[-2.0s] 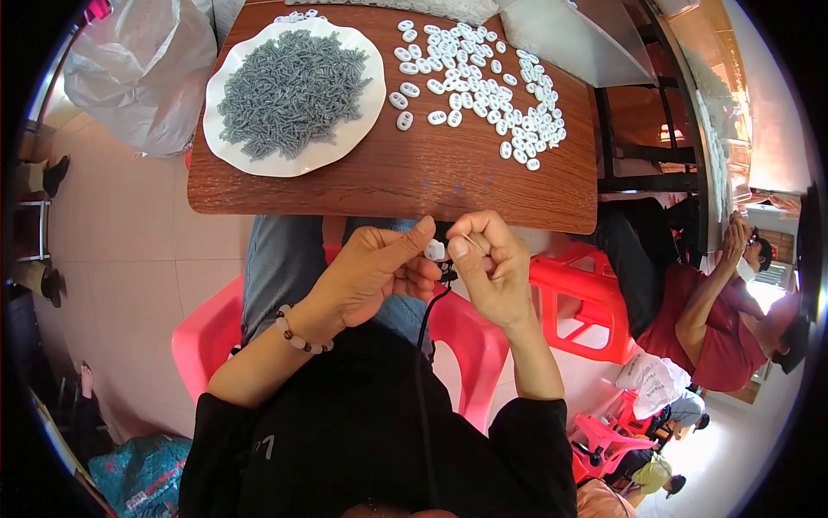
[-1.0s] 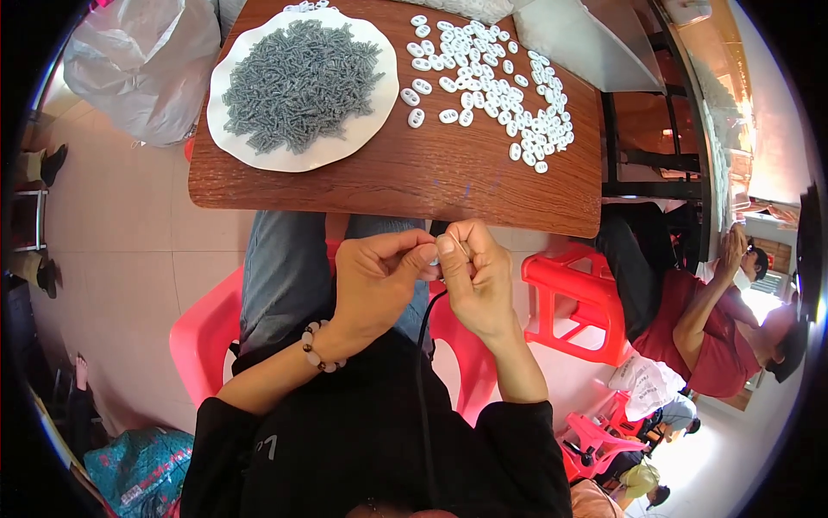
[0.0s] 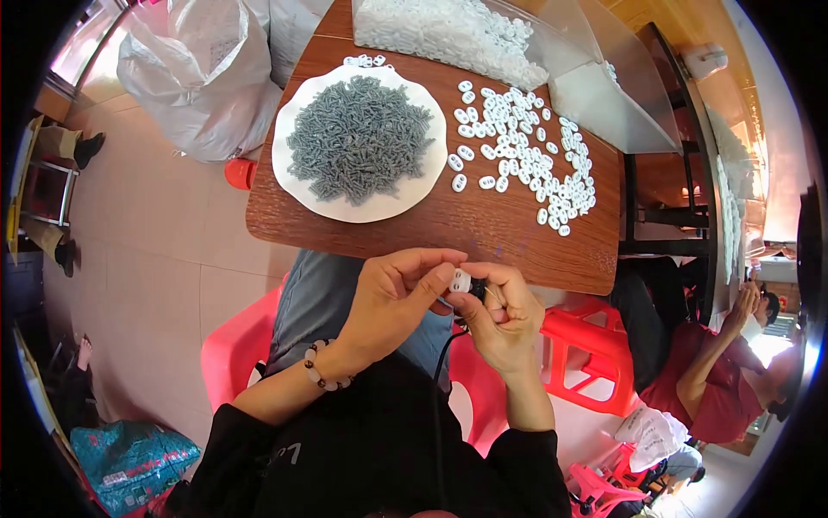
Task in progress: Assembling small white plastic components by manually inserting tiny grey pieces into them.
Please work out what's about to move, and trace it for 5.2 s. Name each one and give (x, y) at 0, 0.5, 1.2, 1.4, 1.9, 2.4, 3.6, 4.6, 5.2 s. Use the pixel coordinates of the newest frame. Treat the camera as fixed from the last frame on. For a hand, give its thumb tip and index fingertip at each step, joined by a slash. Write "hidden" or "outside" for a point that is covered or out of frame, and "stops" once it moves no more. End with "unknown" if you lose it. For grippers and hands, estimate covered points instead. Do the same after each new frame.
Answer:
white oval plastic component: (459, 280) (464, 279) (471, 280) (472, 281) (470, 288) (468, 288) (454, 297) stops
wooden toothpick: (496, 293) (499, 289) (516, 284) (520, 283) (495, 288) (489, 287) (468, 305) (463, 306) hidden
left hand: (452, 270)/(461, 259) (450, 275)/(462, 259) (461, 275)/(470, 264) (462, 278)/(472, 267) (461, 287)/(470, 274) (460, 288)/(468, 276) (448, 297)/(458, 286) stops
right hand: (452, 295)/(469, 269) (456, 292)/(472, 263) (503, 279)/(490, 271) (517, 279)/(502, 281) (500, 288)/(506, 276) (496, 287)/(500, 280) (478, 310)/(474, 312) (466, 305)/(466, 312) (464, 303)/(471, 293)

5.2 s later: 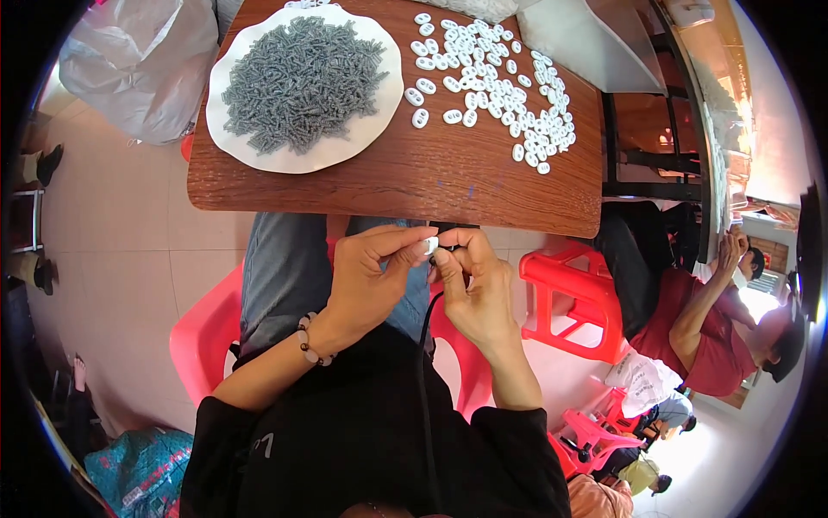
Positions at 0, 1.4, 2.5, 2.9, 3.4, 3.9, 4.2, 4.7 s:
wooden toothpick: hidden (433, 262) hidden hidden hidden (410, 244) (430, 255) (465, 220)
left hand: (423, 249)/(431, 231) (414, 250)/(416, 244) (427, 246)/(434, 235) (426, 252)/(431, 245) (420, 244)/(428, 236) (411, 229)/(425, 226) (422, 241)/(431, 232) (424, 234)/(434, 222)
right hand: (439, 254)/(446, 243) (442, 260)/(441, 267) (442, 247)/(452, 251) (446, 256)/(449, 260) (430, 269)/(432, 272) (441, 251)/(443, 249) (418, 259)/(426, 240) (474, 215)/(471, 223)

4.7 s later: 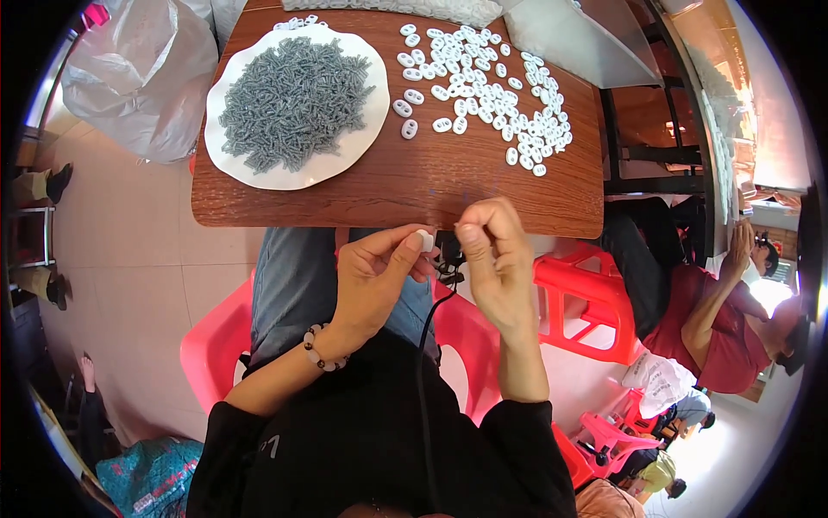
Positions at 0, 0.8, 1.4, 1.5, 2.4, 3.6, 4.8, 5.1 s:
white oval plastic component: (426, 241) (430, 242) (449, 266) (454, 273) (462, 241) (463, 244) (456, 242) (456, 250)
wooden toothpick: (458, 227) hidden hidden hidden (475, 255) (472, 252) (463, 256) (459, 262)
left hand: (419, 243)/(429, 230) (424, 256)/(428, 229) (439, 282)/(453, 248) (441, 283)/(459, 257) (443, 232)/(462, 243) (448, 242)/(463, 242) (444, 244)/(456, 237) (445, 250)/(455, 242)
right hand: (467, 221)/(466, 229) (451, 249)/(454, 247) (461, 265)/(456, 272) (467, 268)/(462, 276) (485, 264)/(477, 265) (472, 262)/(479, 269) (468, 265)/(476, 271) (467, 265)/(471, 274)

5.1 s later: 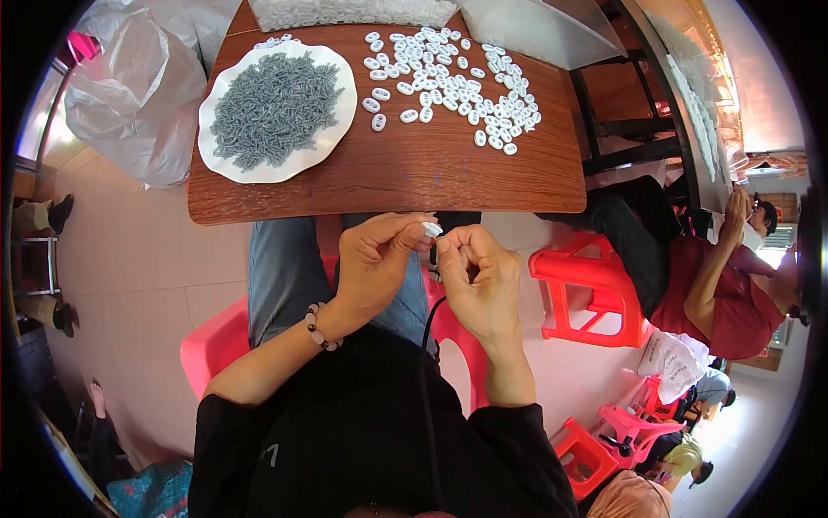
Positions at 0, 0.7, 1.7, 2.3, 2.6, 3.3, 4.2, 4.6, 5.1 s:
white oval plastic component: (432, 229) (422, 218) (410, 215) (407, 211) (409, 212) (405, 214) (246, 38) (275, 38) (275, 38)
wooden toothpick: (436, 240) hidden (415, 228) (419, 224) (417, 226) (423, 226) (475, 205) (495, 191) (483, 193)
white scalloped plate of grey pieces: (278, 113) (278, 113) (278, 113) (278, 113) (278, 113) (278, 113) (278, 113) (278, 113) (281, 149)
left hand: (421, 229)/(431, 222) (411, 220)/(420, 212) (396, 217)/(414, 213) (394, 215)/(406, 202) (397, 217)/(407, 203) (391, 214)/(405, 209) (243, 36)/(249, 43) (260, 62)/(262, 48) (248, 102)/(254, 95)
right hand: (445, 242)/(450, 251) (431, 232)/(437, 236) (419, 233)/(422, 231) (424, 231)/(428, 236) (423, 228)/(428, 235) (430, 233)/(435, 237) (476, 212)/(469, 204) (497, 190)/(488, 196) (487, 193)/(481, 201)

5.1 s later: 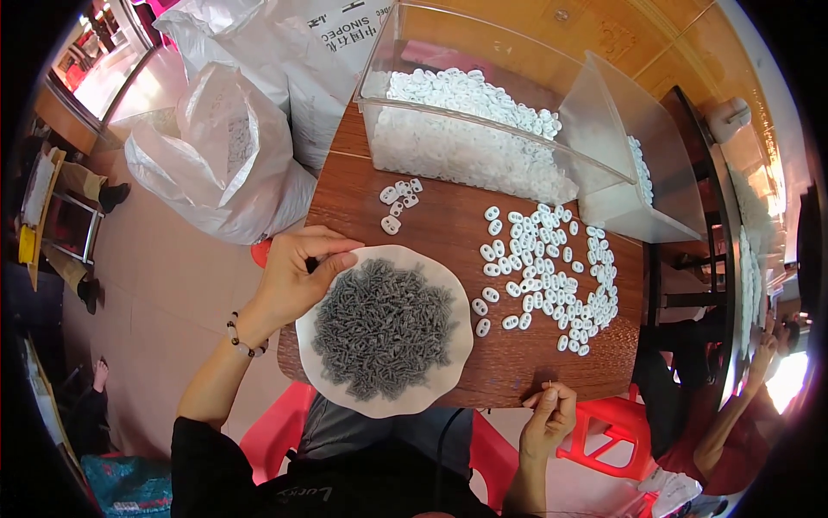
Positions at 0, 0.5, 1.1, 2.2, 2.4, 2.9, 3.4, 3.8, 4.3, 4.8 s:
wooden toothpick: (549, 386) (545, 385) (454, 431) (427, 364) (450, 372) (546, 327) (603, 292) hidden hidden hidden
white scalloped plate of grey pieces: (384, 329) (381, 321) (397, 360) (378, 284) (374, 280) (385, 287) stops
loose pile of white oval components: (547, 276) (547, 276) (547, 276) (547, 276) (547, 276) (547, 276) (565, 281) (572, 283) stops
handful of white oval components: hidden hidden hidden hidden hidden hidden hidden hidden (547, 123) (519, 160)
left hand: (353, 258)/(359, 249) (347, 246)/(354, 243) (353, 294)/(362, 287) (317, 202)/(342, 209) (304, 218)/(326, 209) (514, 366)/(528, 324) (549, 258)/(526, 218) (587, 280)/(592, 269) (525, 130)/(534, 115) (479, 170)/(514, 168)
right hand: (552, 389)/(544, 389) (549, 389)/(542, 389) (448, 428)/(459, 417) (416, 370)/(417, 344) (446, 375)/(450, 352) (622, 330)/(614, 324) (612, 298)/(601, 297) (614, 297)/(604, 294) (616, 302)/(606, 303) (617, 303)/(605, 307)

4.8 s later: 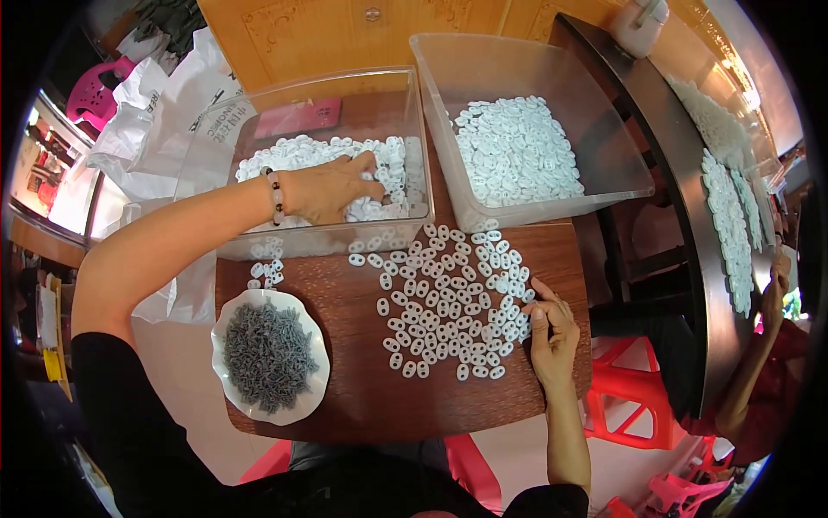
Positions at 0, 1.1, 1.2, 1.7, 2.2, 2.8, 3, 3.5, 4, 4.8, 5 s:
wooden toothpick: hidden hidden hidden hidden hidden hidden hidden hidden (547, 328) (542, 346) (540, 351)
handful of white oval components: (371, 194) (297, 143) (310, 156) (410, 323) (439, 308) (434, 334) stops
left hand: (340, 219)/(380, 199) (349, 114)/(346, 124) (365, 115)/(365, 127) (454, 303)/(443, 305) (452, 321)/(441, 294) (474, 282)/(469, 295) (454, 293)/(465, 276) (421, 309)/(449, 295) (411, 329)/(438, 326) (314, 412)/(326, 402) (355, 419)/(362, 409)
right hand: (538, 307)/(530, 312) (538, 304)/(530, 307) (538, 305)/(530, 307) (535, 302)/(528, 304) (539, 317)/(530, 317) (525, 323)/(520, 319) (532, 320)/(529, 314) (550, 319)/(548, 312) (556, 331)/(557, 324) (510, 352)/(510, 342) (458, 369)/(454, 358)

